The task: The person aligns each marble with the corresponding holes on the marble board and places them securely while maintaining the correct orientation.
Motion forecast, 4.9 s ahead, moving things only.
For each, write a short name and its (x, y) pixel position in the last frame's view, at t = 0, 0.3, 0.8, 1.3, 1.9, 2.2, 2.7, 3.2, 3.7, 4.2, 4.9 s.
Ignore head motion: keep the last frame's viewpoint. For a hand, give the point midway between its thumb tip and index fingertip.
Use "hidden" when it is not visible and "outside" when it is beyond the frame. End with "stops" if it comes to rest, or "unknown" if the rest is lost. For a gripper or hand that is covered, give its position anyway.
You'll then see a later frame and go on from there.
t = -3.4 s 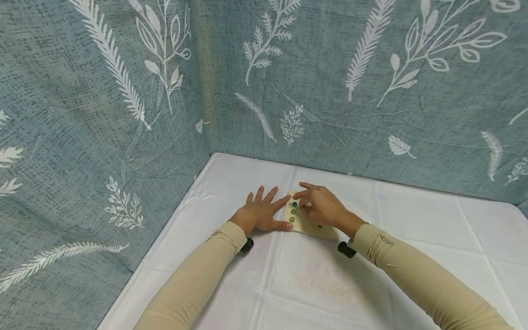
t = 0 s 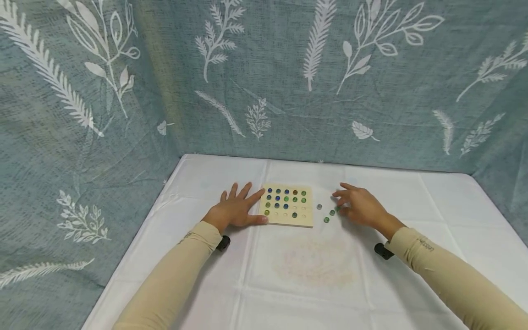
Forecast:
green glass marble: (337, 202) (336, 201) (336, 201) (333, 198) (328, 197) (326, 197) (320, 198) (315, 196) (311, 196) (309, 195) (304, 194)
right hand: (326, 208) (326, 207) (326, 206) (324, 203) (319, 203) (317, 203) (312, 203) (308, 203) (304, 202) (302, 201) (296, 201)

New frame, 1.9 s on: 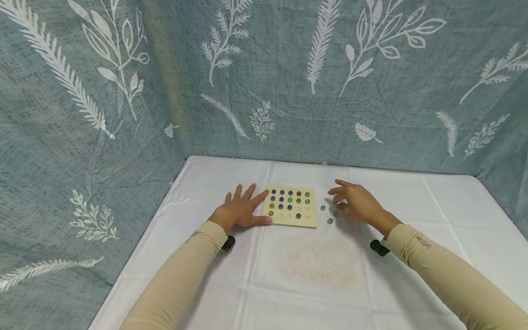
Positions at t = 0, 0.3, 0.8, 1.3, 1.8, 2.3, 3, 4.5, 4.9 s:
green glass marble: (332, 198) (329, 198) (323, 199) (318, 197) (315, 197) (312, 196) (307, 195) (299, 197) (296, 198)
right hand: (322, 204) (320, 204) (315, 204) (311, 203) (308, 203) (306, 202) (300, 202) (292, 205) (291, 205)

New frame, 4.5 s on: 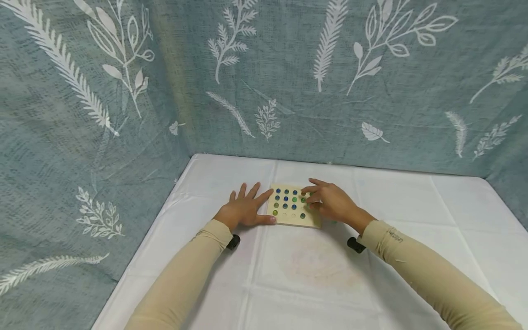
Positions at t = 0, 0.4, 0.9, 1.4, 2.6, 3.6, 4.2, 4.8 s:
green glass marble: (304, 196) (300, 197) (298, 198) (298, 197) (297, 199) (298, 200) (303, 207) (303, 207)
right hand: (297, 204) (295, 204) (291, 206) (291, 205) (290, 207) (290, 207) (293, 205) (309, 202)

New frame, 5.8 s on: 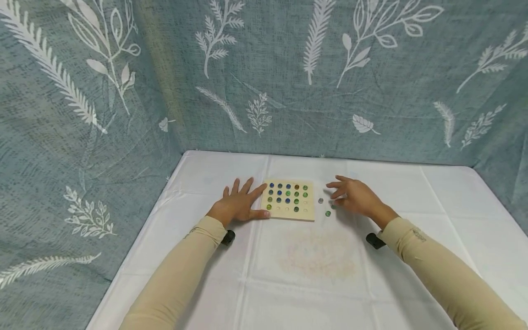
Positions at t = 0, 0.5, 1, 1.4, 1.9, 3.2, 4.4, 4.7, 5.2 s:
green glass marble: (333, 206) (333, 205) (332, 205) (331, 205) (328, 205) (322, 204) (313, 203) (309, 203) (306, 202)
right hand: (320, 199) (320, 205) (318, 204) (319, 204) (318, 202) (309, 202) (301, 202) (298, 202) (293, 203)

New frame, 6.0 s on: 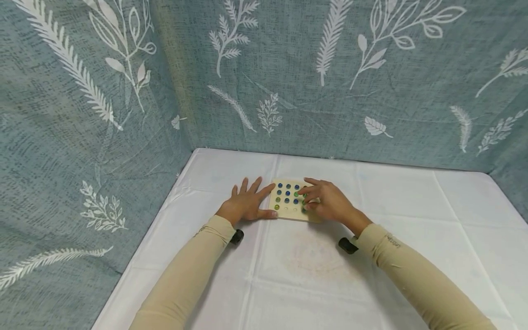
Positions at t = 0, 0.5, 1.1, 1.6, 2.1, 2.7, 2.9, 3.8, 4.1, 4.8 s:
right hand: (293, 204) (288, 206) (286, 206) (284, 208) (283, 208) (283, 208) (283, 208) (290, 205) (302, 202) (320, 209)

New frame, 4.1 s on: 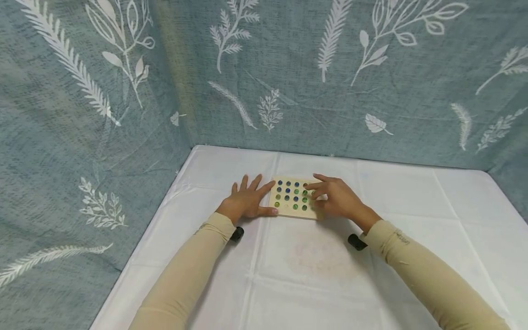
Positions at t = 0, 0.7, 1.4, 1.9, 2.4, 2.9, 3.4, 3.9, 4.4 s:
green glass marble: hidden (336, 212) (336, 211) (333, 206) (330, 204) (325, 203) (320, 202) (316, 199) (314, 198)
right hand: (302, 201) (320, 208) (322, 210) (321, 205) (318, 203) (313, 202) (307, 200) (303, 199) (302, 198)

